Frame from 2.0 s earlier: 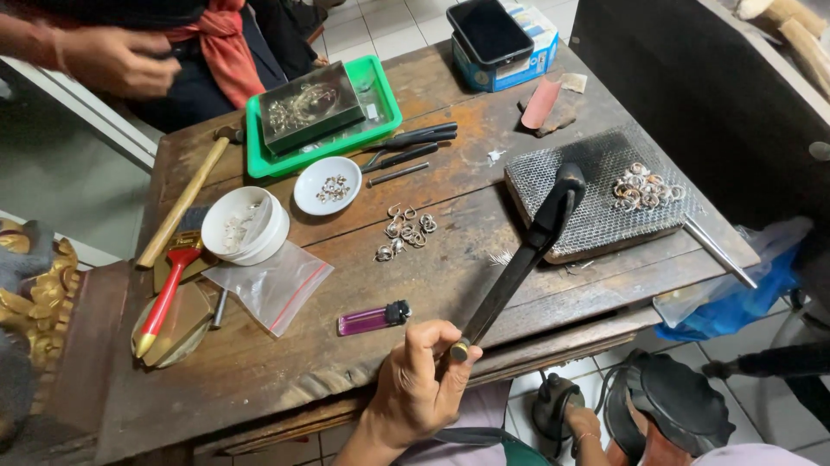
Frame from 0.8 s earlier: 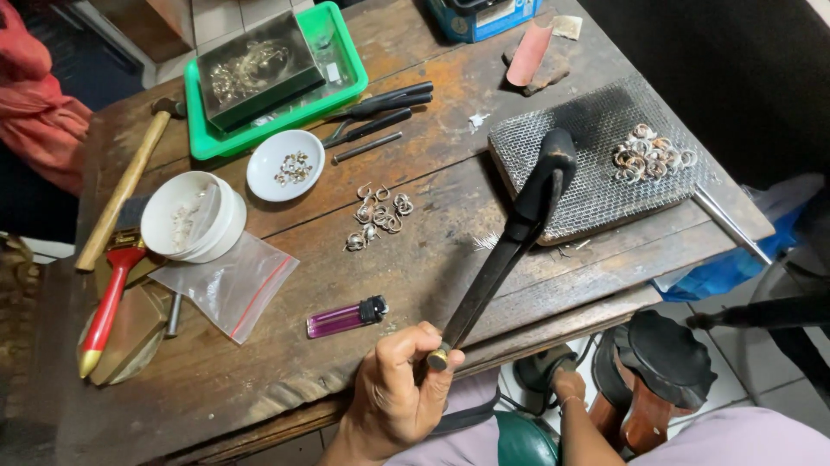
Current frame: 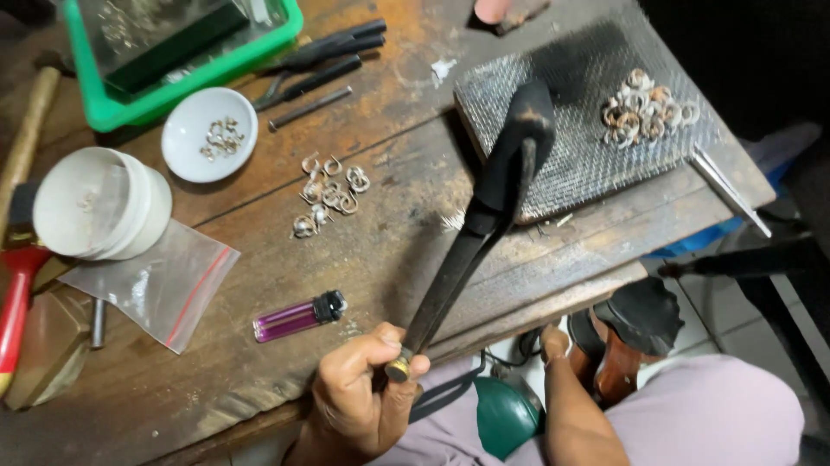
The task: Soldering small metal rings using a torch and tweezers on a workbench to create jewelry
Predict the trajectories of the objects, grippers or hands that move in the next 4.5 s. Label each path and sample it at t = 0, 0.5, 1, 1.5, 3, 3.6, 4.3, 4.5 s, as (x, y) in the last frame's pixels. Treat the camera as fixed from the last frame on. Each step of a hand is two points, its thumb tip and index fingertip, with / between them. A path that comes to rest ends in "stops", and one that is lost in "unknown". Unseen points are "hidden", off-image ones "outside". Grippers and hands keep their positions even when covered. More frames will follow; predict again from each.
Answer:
black gas soldering torch: (473, 233) (474, 231) (462, 240) (497, 241) (800, 298) (824, 350) (788, 346) (783, 344)
purple lighter: (298, 316) (298, 316) (298, 316) (298, 316) (585, 309) (653, 242) (679, 226) (672, 239)
left hand: (411, 370)/(377, 350) (415, 358)/(381, 337) (402, 369)/(370, 348) (435, 394)/(396, 360) (578, 339)/(581, 315) (640, 192)/(679, 272) (671, 139)/(676, 265) (655, 176)/(668, 288)
right hand: (550, 321)/(550, 338) (534, 324)/(544, 332) (541, 316)/(549, 319) (577, 360)/(584, 342) (695, 464)/(725, 433) outside (704, 461)/outside (698, 457)/outside

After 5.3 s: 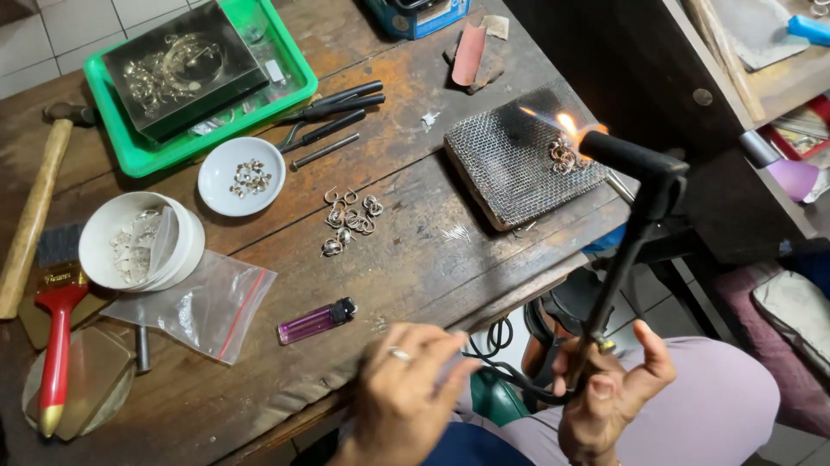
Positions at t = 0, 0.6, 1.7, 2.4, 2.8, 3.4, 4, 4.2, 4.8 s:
black gas soldering torch: (629, 249) (504, 202) (512, 266) (495, 206) (475, 192) (458, 200) (451, 198) (447, 194) (454, 203)
steel tweezers: (620, 188) (620, 188) (632, 206) (676, 197) (685, 172) (700, 163) (684, 143) (660, 114) (700, 120)
left hand: (475, 358)/(459, 327) (476, 324)/(470, 319) (477, 383)/(473, 345) (442, 311)/(417, 266) (415, 302)/(401, 272) (398, 302)/(386, 278) (392, 305)/(376, 278) (388, 304)/(373, 276) (393, 305)/(379, 281)
right hand: (600, 377)/(638, 336) (626, 269)/(661, 229) (640, 218)/(641, 207) (699, 199)/(699, 197) (698, 167)/(695, 172) (716, 162)/(698, 155) (698, 136)/(681, 137) (675, 106)/(659, 105) (723, 120)/(708, 116)

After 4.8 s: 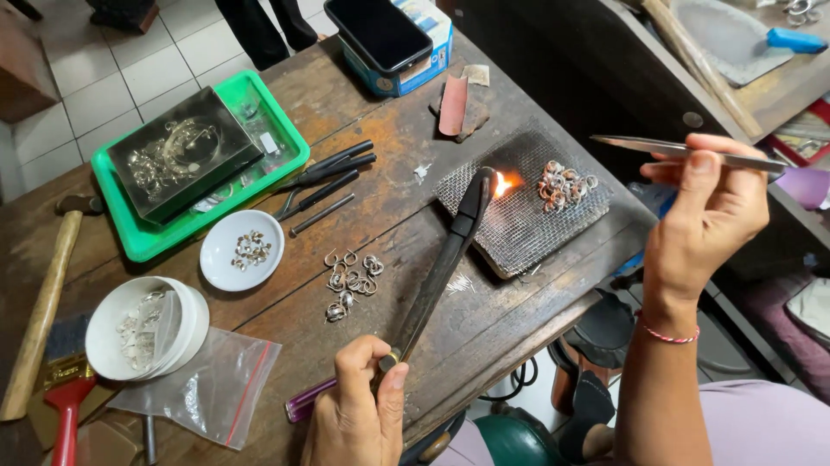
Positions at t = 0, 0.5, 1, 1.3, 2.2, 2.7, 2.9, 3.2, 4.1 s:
black gas soldering torch: (449, 256) (448, 268) (465, 300) (433, 306) (467, 311) (475, 297) (466, 286) (474, 294) (467, 279)
steel tweezers: (687, 151) (737, 253) (448, 326) (409, 318) (451, 318) (457, 332) (461, 320) (443, 325) (455, 345)
small silver ring: hidden hidden hidden (341, 296) (368, 295) (373, 296) (373, 296) (374, 298) (396, 278)
small silver ring: hidden hidden hidden (336, 296) (393, 291) (401, 292) stops
left hand: (396, 371)/(381, 345) (400, 378)/(382, 353) (422, 401)/(398, 374) (400, 400)/(379, 377) (419, 399)/(395, 379) (420, 399)/(397, 376) (409, 398)/(388, 374) (416, 402)/(398, 372) (404, 397)/(386, 373)
right hand: (710, 151)/(695, 147) (725, 249)/(748, 247) (430, 328)/(438, 317) (393, 316)/(387, 304) (431, 312)/(442, 307) (438, 326)/(446, 325) (440, 322)/(447, 314) (423, 323)/(431, 316) (448, 371)/(446, 340)

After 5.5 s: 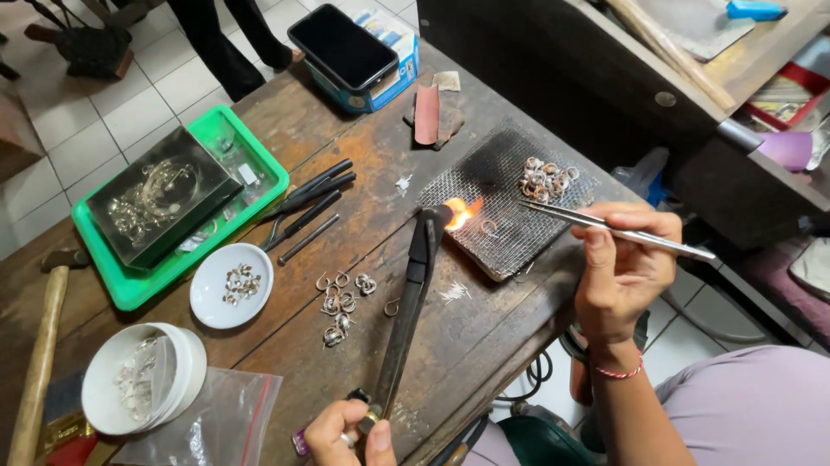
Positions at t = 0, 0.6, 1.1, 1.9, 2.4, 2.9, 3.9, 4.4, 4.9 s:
black gas soldering torch: (409, 304) (416, 304) (426, 307) (419, 311) (424, 318) (411, 316) (424, 320) (425, 320) (417, 321)
steel tweezers: (619, 230) (592, 252) (589, 253) (606, 236) (587, 249) (601, 252) (584, 255) stops
left hand: (378, 424)/(357, 410) (382, 428)/(363, 411) (388, 429)/(371, 413) (380, 438)/(363, 419) (382, 440)/(368, 424) (372, 438)/(350, 425) (379, 440)/(367, 429) (377, 442)/(364, 427) (376, 445)/(360, 432)
right hand: (598, 226)/(618, 227) (567, 250)/(597, 248) (561, 245)/(592, 250) (591, 235)/(611, 234) (566, 245)/(597, 246) (582, 243)/(610, 250) (565, 251)/(593, 254) (566, 253)/(596, 256) (561, 255)/(589, 256)

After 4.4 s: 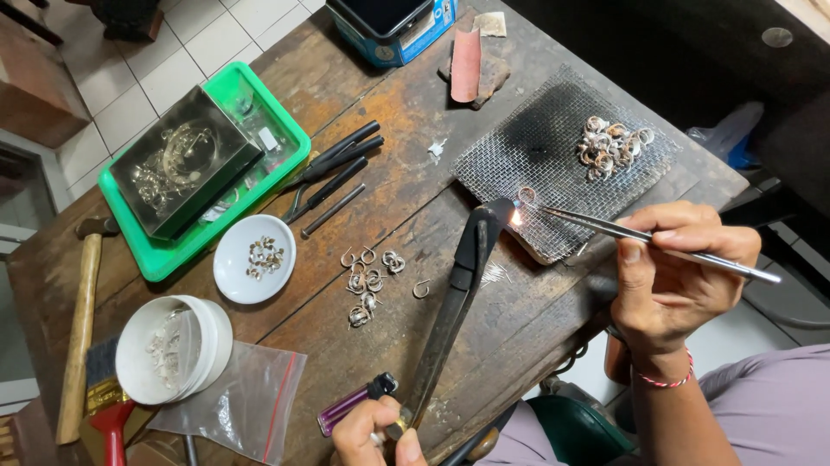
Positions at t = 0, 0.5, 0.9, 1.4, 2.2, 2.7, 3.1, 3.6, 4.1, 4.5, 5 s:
left hand: (402, 430)/(388, 413) (401, 432)/(385, 417) (404, 433)/(384, 416) (403, 434)/(385, 418) (407, 432)/(384, 423) (407, 429)/(387, 419) (408, 432)/(390, 418) (399, 429)/(388, 440) (405, 430)/(381, 418) stops

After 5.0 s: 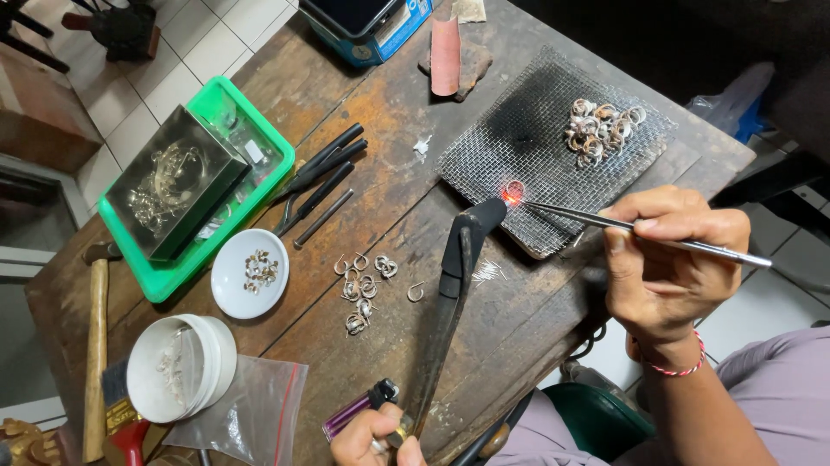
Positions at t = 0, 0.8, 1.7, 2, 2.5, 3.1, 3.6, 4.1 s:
left hand: (410, 435)/(386, 424) (408, 435)/(388, 424) (407, 436)/(386, 423) (409, 439)/(387, 423) (407, 434)/(388, 429) (411, 435)/(388, 426) (401, 427)/(382, 458) (405, 437)/(385, 426)

